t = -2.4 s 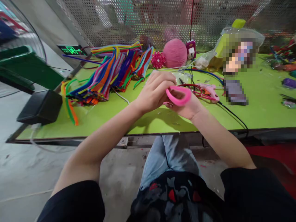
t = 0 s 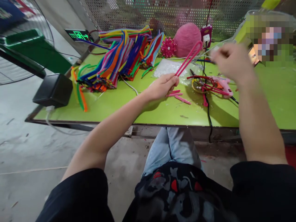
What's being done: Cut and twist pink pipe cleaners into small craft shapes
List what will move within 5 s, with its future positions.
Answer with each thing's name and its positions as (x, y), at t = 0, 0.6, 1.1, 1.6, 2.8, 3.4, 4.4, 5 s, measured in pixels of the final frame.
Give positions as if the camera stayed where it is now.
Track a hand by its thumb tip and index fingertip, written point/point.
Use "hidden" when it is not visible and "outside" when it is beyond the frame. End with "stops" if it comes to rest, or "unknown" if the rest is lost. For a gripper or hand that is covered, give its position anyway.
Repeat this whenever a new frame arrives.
long pink pipe cleaner: (187, 60) (180, 48) (173, 36) (174, 36) (186, 47) (178, 39) (180, 60) (174, 63)
scissors with red and yellow handles: (202, 83) (209, 47) (202, 51) (195, 55) (203, 46) (268, 13) (188, 87) (188, 87)
right hand: (208, 55)/(210, 65) (204, 54)/(211, 54) (197, 42)/(192, 68) (197, 33)/(187, 76) (208, 12)/(193, 66) (192, 44)/(192, 64) (179, 54)/(183, 58) (183, 45)/(186, 52)

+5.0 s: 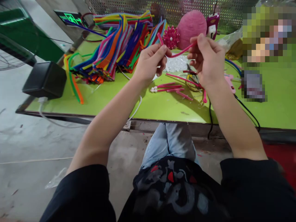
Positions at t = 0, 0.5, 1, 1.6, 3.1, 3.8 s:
long pink pipe cleaner: (177, 54) (174, 58) (175, 60) (168, 59) (174, 64) (167, 68)
left hand: (166, 43)/(170, 56) (173, 54)/(174, 65) (174, 58)/(173, 68) (175, 62)/(172, 71) (176, 65)/(173, 69) (174, 68)/(174, 68)
right hand: (189, 33)/(191, 42) (174, 55)/(175, 54) (175, 56)/(177, 55) (172, 63)/(180, 65) (173, 64)/(181, 66) (173, 62)/(181, 69)

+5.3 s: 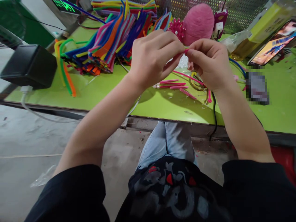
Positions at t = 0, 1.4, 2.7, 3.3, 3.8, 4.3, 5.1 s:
long pink pipe cleaner: (178, 56) (174, 60) (180, 69) (179, 70) (177, 76) (184, 62) (192, 59)
left hand: (185, 53)/(182, 57) (181, 60)/(177, 66) (188, 68)/(183, 69) (183, 70)/(183, 74) (189, 78)/(183, 80) (191, 62)/(189, 70) (193, 54)/(188, 57)
right hand: (182, 53)/(188, 58) (176, 56)/(186, 64) (195, 65)/(191, 69) (189, 67)/(191, 70) (190, 73)/(188, 75) (195, 64)/(193, 69) (209, 56)/(208, 69)

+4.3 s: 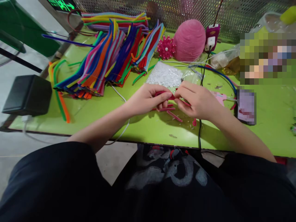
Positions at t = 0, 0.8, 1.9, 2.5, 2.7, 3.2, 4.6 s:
long pink pipe cleaner: (166, 96) (172, 97) (179, 108) (184, 98) (183, 105) (184, 109) (197, 97)
left hand: (173, 97)/(171, 103) (172, 95)/(170, 92) (179, 110)/(170, 123) (174, 102)/(170, 96) (181, 105)/(167, 108) (180, 111)/(162, 112) (164, 90)/(156, 94)
right hand: (177, 99)/(176, 101) (186, 99)/(188, 105) (180, 107)/(185, 114) (192, 99)/(200, 105) (187, 104)/(194, 111) (189, 109)/(196, 118) (202, 99)/(209, 109)

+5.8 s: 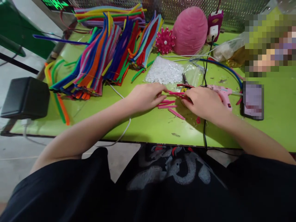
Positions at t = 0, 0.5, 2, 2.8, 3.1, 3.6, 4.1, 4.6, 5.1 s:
long pink pipe cleaner: (177, 94) (184, 83) (184, 97) (176, 101) (184, 104) (178, 113) (184, 107) (171, 113) (181, 108)
left hand: (166, 96)/(166, 94) (178, 94)/(171, 100) (180, 99)/(177, 105) (181, 106)/(182, 102) (178, 107)/(181, 106) (179, 109)/(177, 114) (179, 111)/(179, 109) (177, 109)/(176, 113) (178, 110)/(176, 109)
right hand: (185, 97)/(187, 98) (195, 87)/(190, 91) (184, 99)/(180, 101) (183, 105)/(189, 107) (180, 108)/(190, 110) (186, 111)/(187, 119) (182, 110)/(190, 114) (183, 111)/(186, 120) (181, 110)/(188, 112)

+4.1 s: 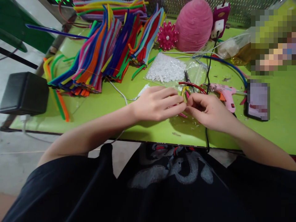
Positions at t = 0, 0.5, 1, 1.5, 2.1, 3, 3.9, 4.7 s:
long pink pipe cleaner: (186, 106) (171, 113) (182, 107) (174, 113) (180, 104) (171, 106) (175, 106) (179, 108)
left hand: (180, 111)/(180, 108) (178, 108)/(177, 113) (179, 109)/(177, 108) (178, 108)/(174, 112) (178, 107)/(180, 105) (176, 111)/(176, 112) (182, 113)/(180, 108) (177, 111)/(178, 106)
right hand: (184, 110)/(192, 113) (184, 110)/(187, 120) (182, 109)/(189, 112) (182, 111)/(185, 117) (183, 107)/(188, 108) (182, 111)/(185, 115) (184, 110)/(190, 117) (188, 110)/(190, 116)

